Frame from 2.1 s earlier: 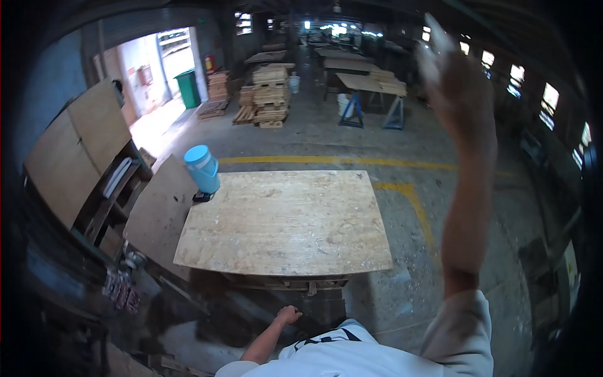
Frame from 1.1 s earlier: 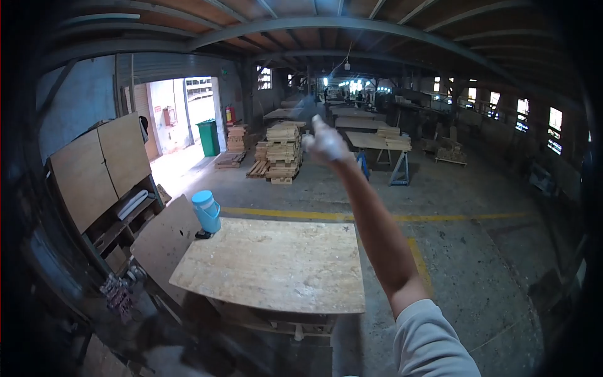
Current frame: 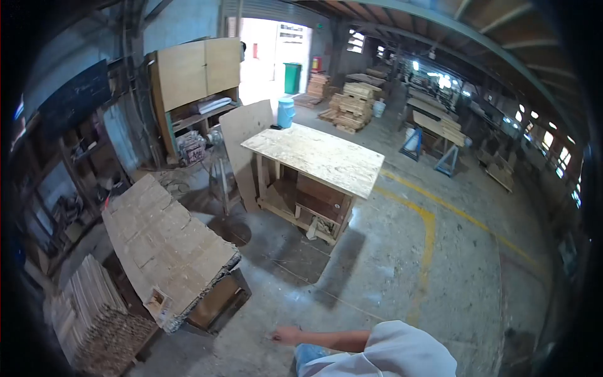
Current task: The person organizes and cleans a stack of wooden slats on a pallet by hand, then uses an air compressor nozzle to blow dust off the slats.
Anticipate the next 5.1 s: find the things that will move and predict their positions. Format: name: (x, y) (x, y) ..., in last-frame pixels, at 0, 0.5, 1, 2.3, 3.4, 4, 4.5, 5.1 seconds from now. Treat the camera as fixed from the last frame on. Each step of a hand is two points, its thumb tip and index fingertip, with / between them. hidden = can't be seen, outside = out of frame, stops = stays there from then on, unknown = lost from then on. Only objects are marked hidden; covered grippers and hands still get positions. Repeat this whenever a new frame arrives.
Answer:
small bundle of curved wooden slats: (66, 316) (66, 316) (66, 316) (66, 316) (59, 318) (66, 333) (76, 345) (74, 342)

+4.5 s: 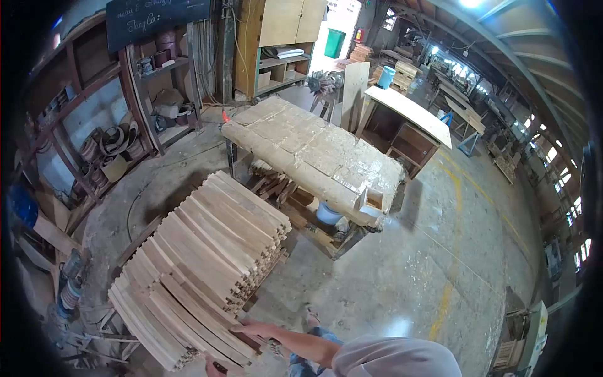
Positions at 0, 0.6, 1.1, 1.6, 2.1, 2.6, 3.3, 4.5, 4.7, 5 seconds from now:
small bundle of curved wooden slats: (200, 322) (198, 317) (202, 339) (251, 236) (309, 165) (318, 143) (315, 140) (305, 144) stops
left hand: (207, 353)/(214, 351) (216, 349)/(221, 342) (219, 362)/(221, 351) (262, 269)/(260, 263) (296, 170)/(294, 176) (307, 141)/(304, 146) (308, 140)/(301, 131) (195, 275)/(201, 275) (207, 233)/(210, 237) (248, 184)/(242, 182)
right hand: (230, 329)/(235, 328) (233, 329)/(233, 331) (227, 344)/(232, 346) (284, 250)/(280, 257) (322, 173)/(315, 181) (323, 147)/(314, 157) (315, 156)/(323, 159) (288, 208)/(289, 215) (297, 214)/(292, 226) (291, 232)/(284, 245)

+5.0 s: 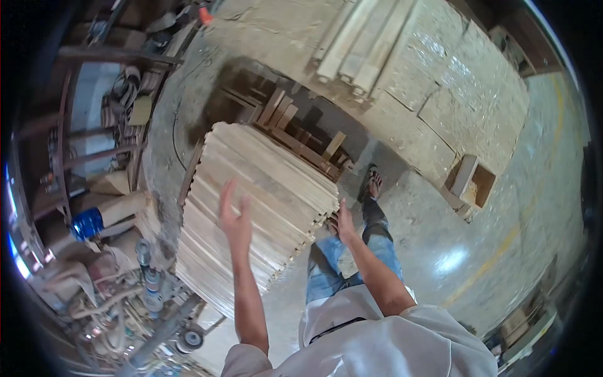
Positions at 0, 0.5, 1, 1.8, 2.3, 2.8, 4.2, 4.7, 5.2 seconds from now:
thick bundle of curved wooden slats: (275, 172) (275, 172) (276, 173) (276, 178) (281, 175) (279, 174) (300, 194) (324, 208) (334, 212)
left hand: (243, 198)/(235, 187) (309, 221)/(307, 180) (220, 124)/(210, 116) (228, 119)/(235, 126) (233, 115)/(236, 128) (232, 124)/(235, 132) (254, 134)/(253, 138) (277, 152)/(276, 152) (274, 153)/(274, 151)
right hand: (343, 198)/(336, 202) (343, 186)/(334, 191) (339, 186)/(329, 186) (355, 195)/(336, 190) (360, 202)/(336, 197) (354, 200)/(335, 196) (383, 229)/(361, 220) (400, 236)/(382, 229) (419, 242)/(401, 236)

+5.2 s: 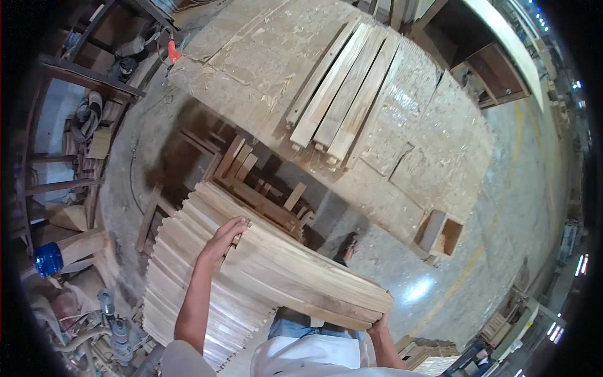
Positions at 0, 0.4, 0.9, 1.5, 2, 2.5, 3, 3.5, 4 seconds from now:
thick bundle of curved wooden slats: (306, 278) (369, 258) (408, 132) (401, 142) stops
thick bundle of curved wooden slats: hidden hidden hidden (241, 226) (241, 226) (241, 226) (246, 225) (245, 228) (254, 234)
left hand: (244, 227)/(242, 219) (244, 238)/(262, 230) (331, 182)/(342, 174) (351, 103)/(318, 84) (403, 129)/(377, 93) (199, 228)/(191, 219) (203, 174)/(203, 183) (202, 169)/(206, 182) (212, 179)/(210, 185)
right hand: (391, 294)/(373, 289) (482, 214)/(460, 218) (438, 56)/(430, 67) (451, 100)/(446, 109) (431, 149)/(420, 151) (401, 221)/(421, 208) (314, 249)/(301, 250) (314, 251)/(295, 246) (318, 256)/(302, 251)

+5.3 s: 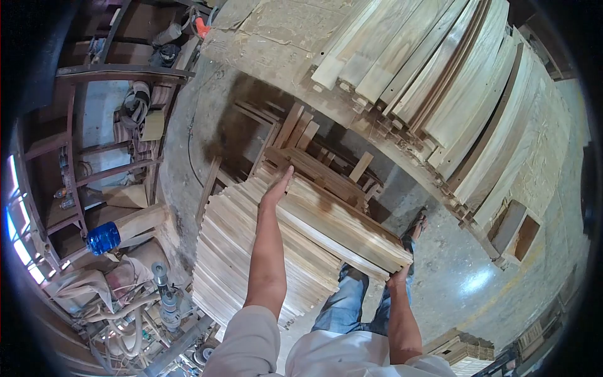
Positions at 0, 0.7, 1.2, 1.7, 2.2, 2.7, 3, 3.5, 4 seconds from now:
thick bundle of curved wooden slats: (339, 226) (349, 229) (362, 257) (393, 153) outside outside outside stops
left hand: (293, 167)/(286, 170) (310, 177)/(301, 178) (287, 184)/(292, 187) (195, 144)/(233, 152) (213, 37)/(233, 38) (240, 35)/(220, 41) (220, 39)/(203, 39) (214, 247)/(203, 238) (216, 172)/(228, 184)
right hand: (409, 252)/(395, 245) (416, 258)/(402, 251) (448, 295)/(430, 283) (552, 81)/(522, 93) outside outside outside (305, 137)/(299, 118) (354, 259)/(343, 254)

